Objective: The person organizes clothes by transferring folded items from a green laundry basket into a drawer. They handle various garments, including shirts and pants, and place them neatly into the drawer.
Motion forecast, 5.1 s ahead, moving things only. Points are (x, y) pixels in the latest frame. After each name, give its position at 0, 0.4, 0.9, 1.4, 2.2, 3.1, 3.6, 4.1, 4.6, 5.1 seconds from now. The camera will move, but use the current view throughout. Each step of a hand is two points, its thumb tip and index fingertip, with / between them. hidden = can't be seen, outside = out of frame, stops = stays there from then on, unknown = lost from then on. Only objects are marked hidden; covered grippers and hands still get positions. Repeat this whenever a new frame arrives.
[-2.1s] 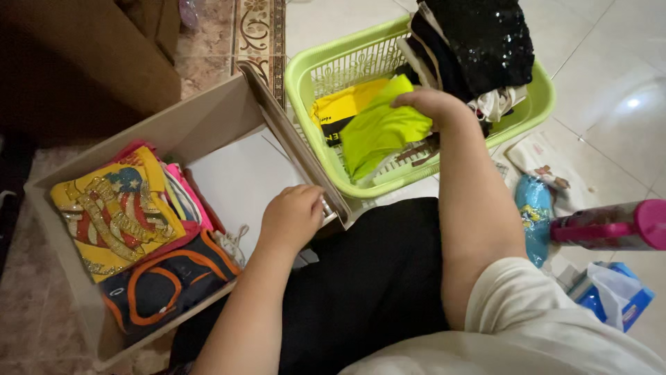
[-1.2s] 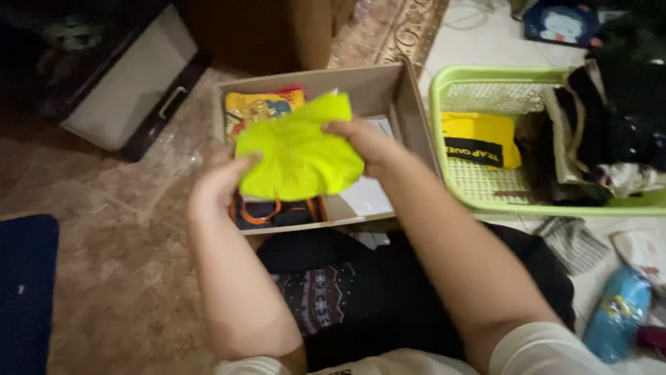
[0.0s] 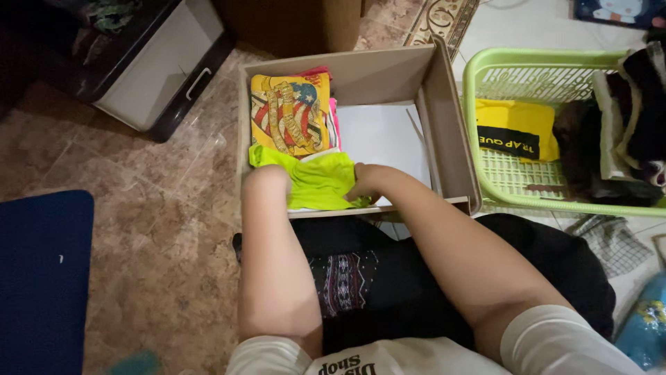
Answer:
neon green folded shirt: (312, 180) (307, 182) (305, 183) (301, 181) (302, 175) (266, 175) stops
yellow Trap Queen shirt: (515, 131) (515, 131) (515, 131) (515, 131) (515, 131) (515, 131) (570, 107) (564, 109) (562, 110) (559, 111)
left hand: (279, 190)/(274, 183) (288, 179)/(283, 176) (314, 204)/(275, 164) (306, 194)/(274, 171) (317, 182)/(302, 173) (478, 174)/(467, 175) (492, 184)/(477, 185) (496, 185)/(479, 184) stops
right hand: (346, 201)/(356, 180) (350, 203)/(360, 171) (343, 213)/(324, 170) (334, 185)/(337, 176) (311, 216)/(311, 212) (595, 132)/(584, 120) (532, 130)/(518, 141) (525, 133)/(517, 138) (526, 134)/(521, 142) (513, 132)/(509, 140)

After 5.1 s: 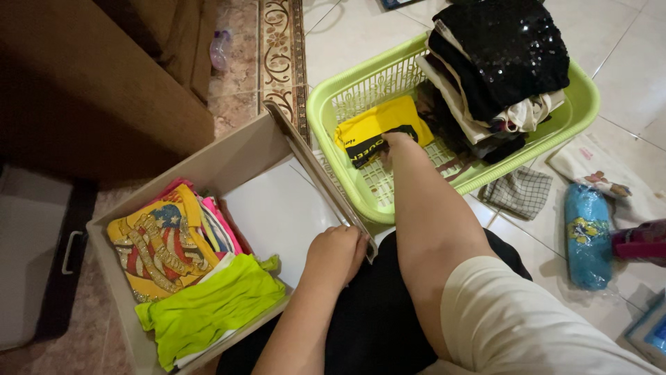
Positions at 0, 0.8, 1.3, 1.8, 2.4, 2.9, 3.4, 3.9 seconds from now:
yellow Trap Queen shirt: (381, 130) (354, 114) (227, 234) (175, 339) (188, 346) (203, 328) (193, 348) (206, 326)
left hand: (366, 238)/(354, 244) (312, 228)/(304, 210) (116, 293)/(197, 258) (103, 358)/(91, 320) outside/(118, 374) (165, 338)/(164, 329) (199, 339)/(172, 336) outside
right hand: (384, 134)/(388, 141) (378, 98)/(370, 94) (248, 170)/(234, 172) (237, 312)/(235, 307) (211, 323)/(206, 293) (215, 315)/(206, 295) (264, 306)/(256, 277) (372, 345)/(363, 298)

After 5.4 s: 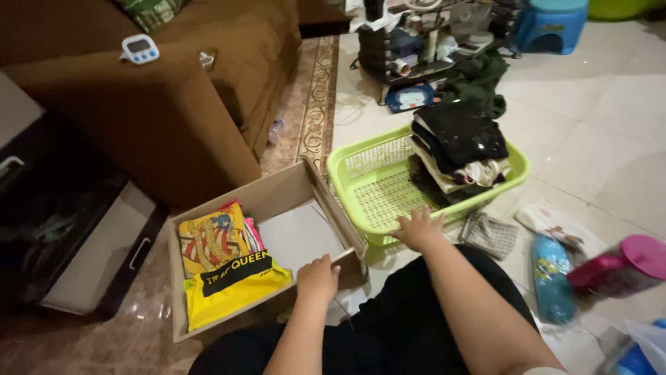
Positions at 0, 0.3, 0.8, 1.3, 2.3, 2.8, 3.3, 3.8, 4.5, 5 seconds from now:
black sequined garment: (463, 132) (463, 132) (463, 132) (463, 132) (463, 132) (441, 194) (431, 194) (367, 220) (344, 238) (295, 244)
green laundry basket: (425, 179) (421, 160) (416, 157) (388, 165) (377, 176) stops
left hand: (338, 268)/(328, 263) (336, 255)/(330, 261) (333, 252)/(331, 255) (331, 255)/(330, 254) (335, 249)/(328, 256) (334, 250)/(327, 256) (336, 238)/(331, 226) (313, 224)/(327, 216) (302, 214)/(320, 211) (255, 211)/(279, 207)
right hand: (388, 231)/(398, 216) (366, 195)/(369, 188) (404, 185)/(413, 183) (342, 199)/(344, 191) (370, 198)/(386, 171) (401, 169)/(406, 163) (389, 166)/(389, 157) (314, 212)/(316, 198) (391, 187)/(397, 170) (391, 187)/(396, 169)

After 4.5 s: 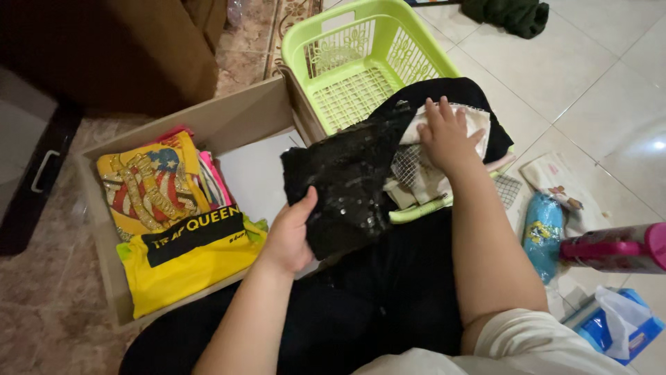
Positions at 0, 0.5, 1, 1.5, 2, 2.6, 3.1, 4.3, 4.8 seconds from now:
black sequined garment: (343, 185) (282, 203) (242, 216) (253, 227) (233, 185) (235, 169) (242, 165) (246, 166) (256, 162)
left hand: (311, 189)/(334, 179) (236, 195)/(275, 181) (210, 196)/(255, 184) (242, 195)/(253, 198) (226, 178)/(211, 188) (286, 219)/(286, 213) stops
right hand: (420, 127)/(429, 102) (420, 128)/(429, 100) (334, 166)/(303, 185) (320, 185)/(319, 179) (295, 164)/(310, 161) (254, 202)/(246, 168) (273, 160)/(286, 145) (272, 158)/(280, 128) (279, 197)/(279, 191)

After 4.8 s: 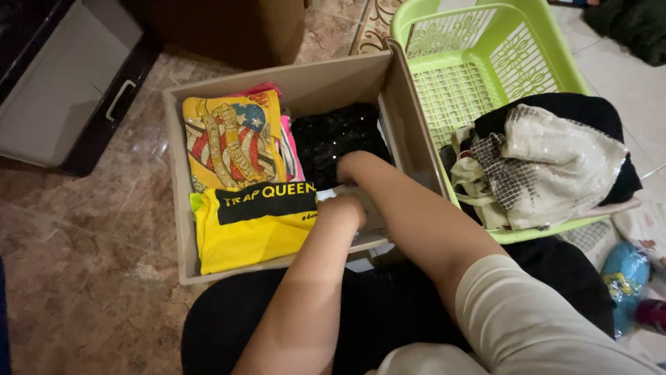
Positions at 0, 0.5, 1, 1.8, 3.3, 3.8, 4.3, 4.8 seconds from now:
black sequined garment: (335, 143) (338, 137) (385, 178) stops
cream sequined garment: (554, 167) (554, 167) (538, 167) (561, 167) (341, 104) (335, 147) (340, 145) (339, 142)
left hand: (360, 217)/(353, 202) (355, 213)/(348, 198) (367, 208)/(351, 199) (367, 200)/(359, 185) (290, 149)/(289, 140) (356, 184)/(344, 180) (358, 202)/(350, 193) (363, 198)/(355, 186)
right hand: (341, 184)/(340, 176) (341, 174)/(348, 170) (593, 142)/(605, 120) (655, 157)/outside (346, 88)/(353, 50) (368, 153)/(379, 130) (337, 175)/(337, 135) (315, 160)/(320, 133)

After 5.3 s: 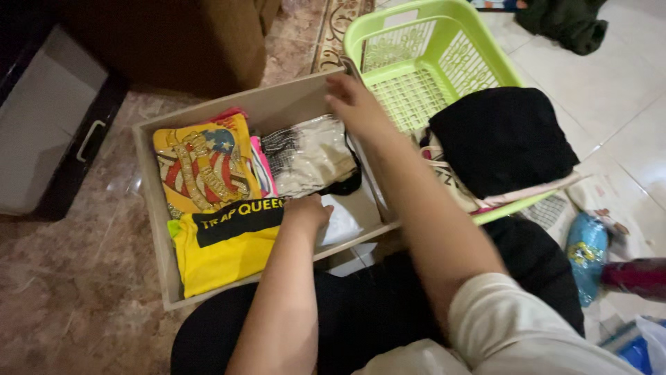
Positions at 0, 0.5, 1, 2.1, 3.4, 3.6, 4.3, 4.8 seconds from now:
plain black folded garment: (503, 140) (503, 140) (498, 147) (429, 187) (307, 164) (307, 170) (294, 159) (293, 155)
left hand: (333, 207)/(315, 196) (332, 204)/(318, 191) (334, 206)/(327, 194) (395, 208)/(378, 147) (256, 171)/(246, 158) (264, 174)/(255, 170) (307, 186)/(306, 181) (313, 191)/(306, 188)
right hand: (329, 102)/(329, 81) (488, 138)/(503, 111) (477, 126)/(470, 101) (450, 188)/(434, 162) (350, 141)/(354, 128) (338, 136)/(342, 124) (302, 161)/(312, 131) (306, 145)/(310, 122)

